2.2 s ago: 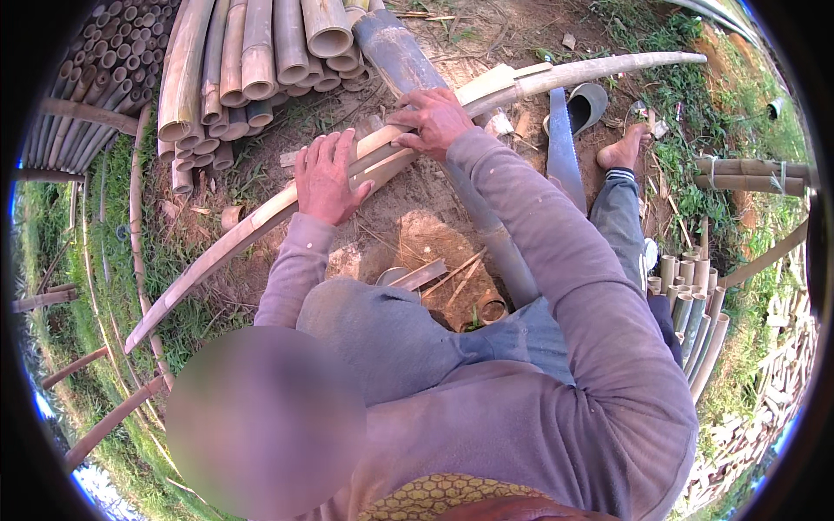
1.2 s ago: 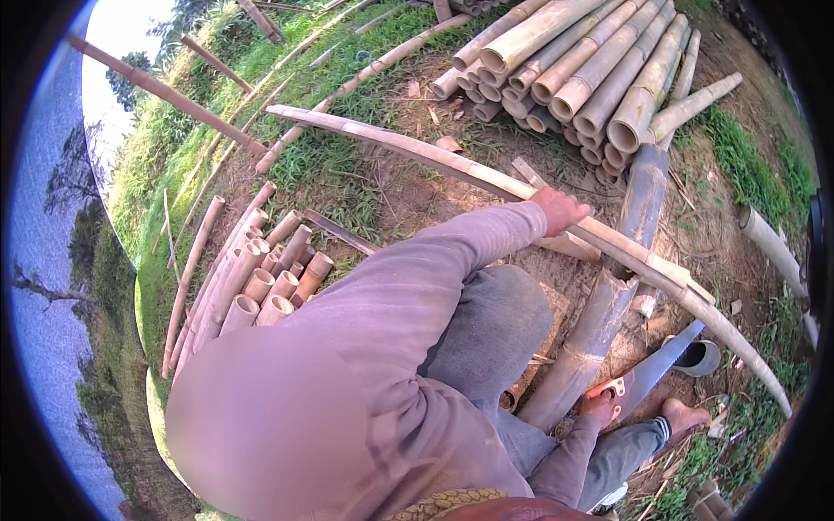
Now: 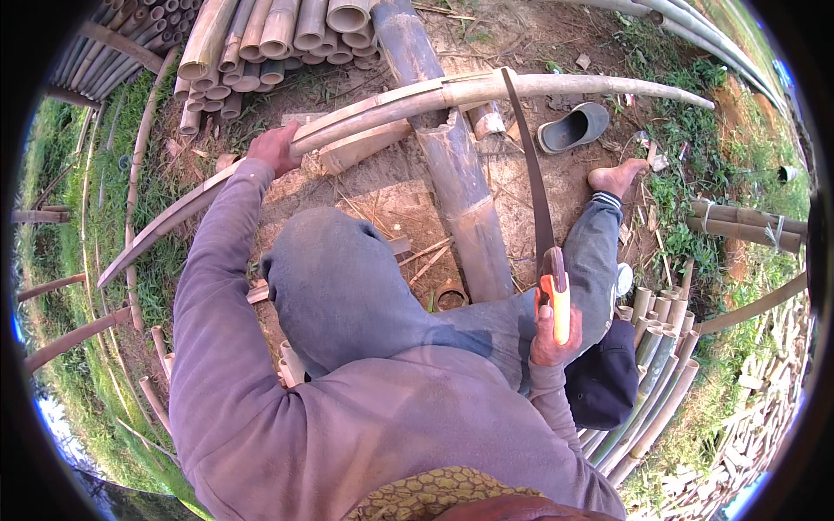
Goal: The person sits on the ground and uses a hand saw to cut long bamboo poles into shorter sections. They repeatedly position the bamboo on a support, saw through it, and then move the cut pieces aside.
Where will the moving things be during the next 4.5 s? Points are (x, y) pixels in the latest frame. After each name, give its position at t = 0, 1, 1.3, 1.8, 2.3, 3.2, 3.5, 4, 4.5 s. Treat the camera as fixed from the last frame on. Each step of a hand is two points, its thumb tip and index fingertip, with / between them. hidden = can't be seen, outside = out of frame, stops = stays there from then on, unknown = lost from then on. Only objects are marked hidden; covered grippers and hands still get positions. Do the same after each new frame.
hand saw with orange handle: (543, 221) (518, 223) (520, 224) (502, 182) (494, 151) (496, 137) (500, 156) (494, 129) (487, 102)
long round bamboo pole: (326, 134) (300, 142) (306, 140) (331, 132) (310, 139) (279, 154) (273, 158) stops
thin split bamboo strip: (306, 130) (248, 124) stops
left hand: (297, 157)/(295, 134) (419, 105)/(414, 85) (460, 89)/(445, 80) (460, 91)/(442, 83) (464, 92)/(442, 83) (381, 130)/(372, 108) (376, 129)/(371, 109) stops
right hand: (541, 307)/(553, 302) (526, 306)/(537, 306) (525, 311)/(536, 309) (513, 264)/(523, 260) (516, 225)/(519, 231) (516, 203)/(534, 180) (525, 225)/(538, 199) (523, 189)/(533, 168) (516, 162)/(529, 141)

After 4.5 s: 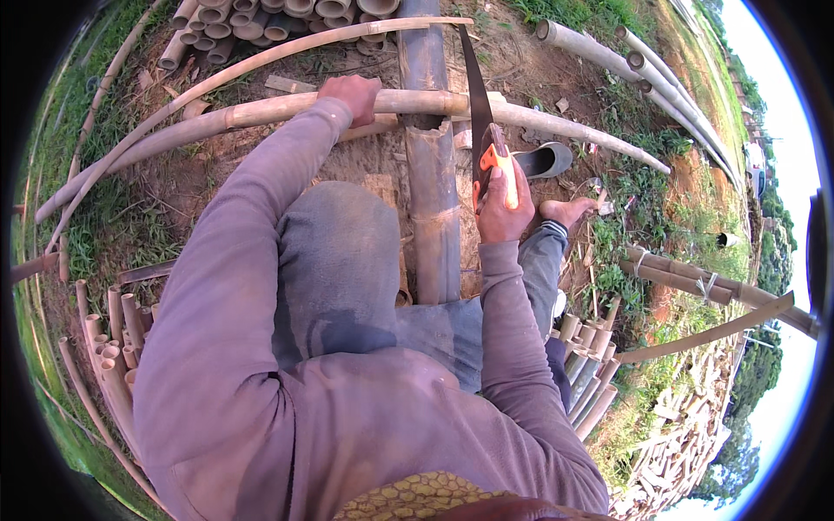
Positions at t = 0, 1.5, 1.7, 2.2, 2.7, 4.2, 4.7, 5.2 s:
hand saw with orange handle: (482, 120) (480, 162) (484, 121) (484, 104) (483, 111) (479, 212) (480, 212) (518, 158)
long round bamboo pole: (248, 115) (251, 118) (250, 113) (252, 113) (254, 112) (253, 116) (255, 116) (279, 111)
right hand: (497, 180)/(511, 164) (498, 230)/(504, 212) (498, 179)/(506, 166) (498, 143)/(506, 133) (498, 169)/(503, 158) (492, 280)/(502, 257) (492, 271)/(498, 253) (482, 206)/(509, 193)

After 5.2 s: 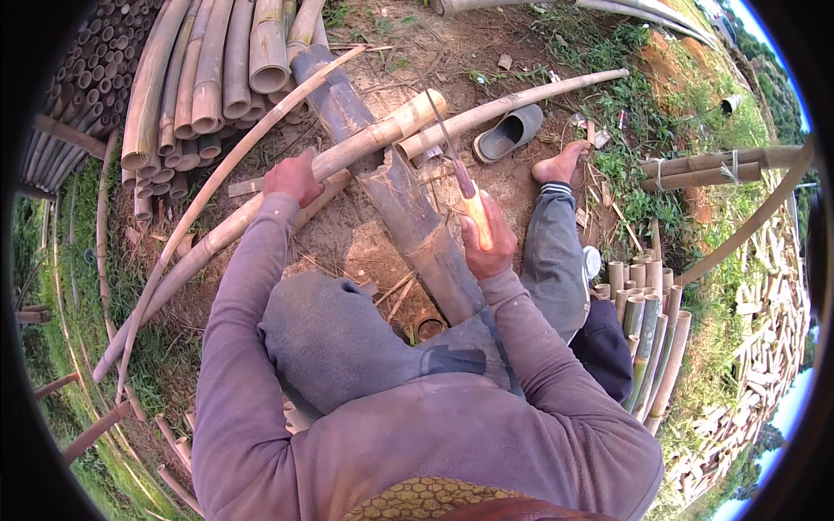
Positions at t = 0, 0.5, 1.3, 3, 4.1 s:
hand saw with orange handle: (457, 163) (483, 191) (484, 190) (484, 242) (484, 242)
long round bamboo pole: (250, 212) (238, 217) (217, 200) outside (213, 227)
thin split bamboo strip: (218, 178) (213, 199) (276, 328) (276, 328) (216, 345)
left hand: (319, 186)/(309, 163) (235, 160)/(224, 155) (216, 226)/(204, 205) unknown
right hand: (462, 216)/(482, 190) (459, 248)/(478, 224) (478, 244)/(493, 230) (476, 31)/outside (322, 180)/(300, 152)

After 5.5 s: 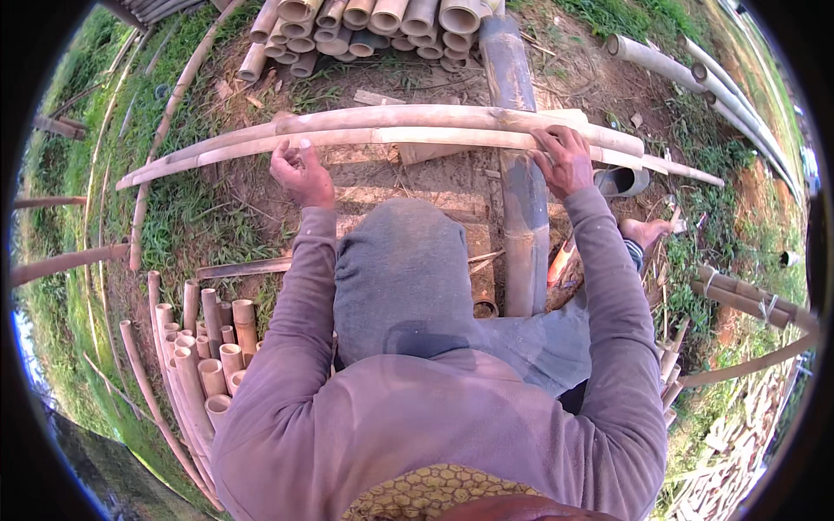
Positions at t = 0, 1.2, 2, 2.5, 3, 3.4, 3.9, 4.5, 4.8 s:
hand saw with orange handle: (567, 258) (579, 226) (625, 255) (612, 259) (606, 258) (604, 258) (645, 306) (631, 211) (617, 206)
long round bamboo pole: (384, 117) (419, 118) (400, 126) (402, 125) (400, 126) (404, 126) (394, 118) (407, 117) (411, 120)
thin split bamboo strip: (378, 135) (473, 109) (441, 115) (443, 114) (440, 116) (445, 115) (414, 164) (280, 230) (280, 230)
left hand: (310, 139)/(293, 139) (387, 130)/(395, 100) (371, 139)/(381, 105) (379, 143)/(378, 103) (377, 142)/(377, 104) (377, 141)/(376, 103) (354, 165)/(362, 141) (574, 130)/(560, 112) (575, 129)/(553, 122)
right hand: (532, 156)/(534, 132) (569, 250)/(575, 250) (612, 327)/(627, 309) (610, 327)/(624, 306) (604, 328)/(615, 307) (601, 325)/(614, 305) (615, 368)/(635, 351) (613, 272)/(633, 259) (604, 268)/(627, 253)

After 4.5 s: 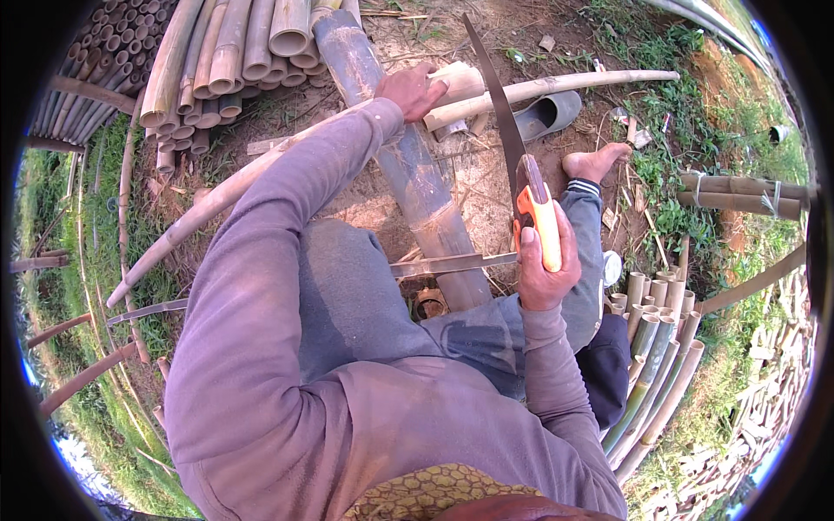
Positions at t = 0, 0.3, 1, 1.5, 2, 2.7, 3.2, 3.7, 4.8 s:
hand saw with orange handle: (513, 150) (498, 153) (494, 145) (493, 140) (483, 131) (451, 139) (444, 110) (439, 103) (444, 116)
long round bamboo pole: (274, 159) (280, 158) (282, 157) (282, 160) (257, 173) (248, 182) stops
left hand: (445, 85)/(429, 72) (448, 83)/(430, 85) (451, 83)/(429, 86) (449, 83)/(429, 87) (340, 148)/(332, 119) (354, 140)/(341, 117) stops
right hand: (528, 230)/(554, 204) (516, 230)/(542, 200) (519, 214)/(537, 187) (520, 216)/(537, 189) (505, 197)/(522, 171) (484, 211)/(498, 183) (480, 164)/(492, 138) (477, 159)/(486, 135) (481, 168)/(486, 167)

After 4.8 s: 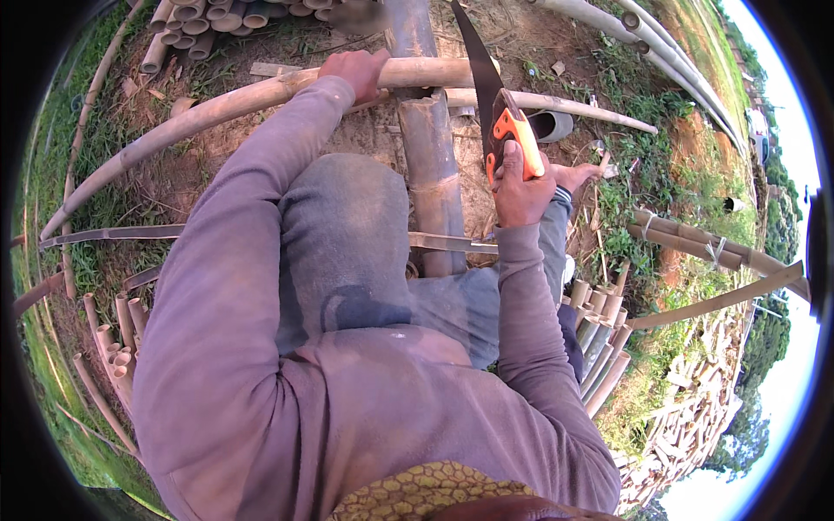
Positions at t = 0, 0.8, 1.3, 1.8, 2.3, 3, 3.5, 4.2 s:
hand saw with orange handle: (491, 98) (503, 175) (495, 150) (491, 122) (492, 104) (498, 185) (495, 81) (496, 81)
long round bamboo pole: (250, 99) (250, 101) (256, 98) (257, 97) (260, 93) (274, 89) stops
left hand: (377, 91)/(375, 66) (378, 92)/(369, 66) (373, 91)/(364, 65) (369, 95)/(367, 69) (367, 93)/(372, 69) (364, 95)/(371, 83) (374, 92)/(371, 63) (374, 92)/(373, 65)
right hand: (510, 151)/(511, 152) (516, 250)/(516, 247) (506, 221)/(507, 216) (504, 196)/(505, 196) (496, 163)/(500, 163) (502, 253)/(507, 246) (501, 120)/(516, 113) (498, 134)/(515, 117)

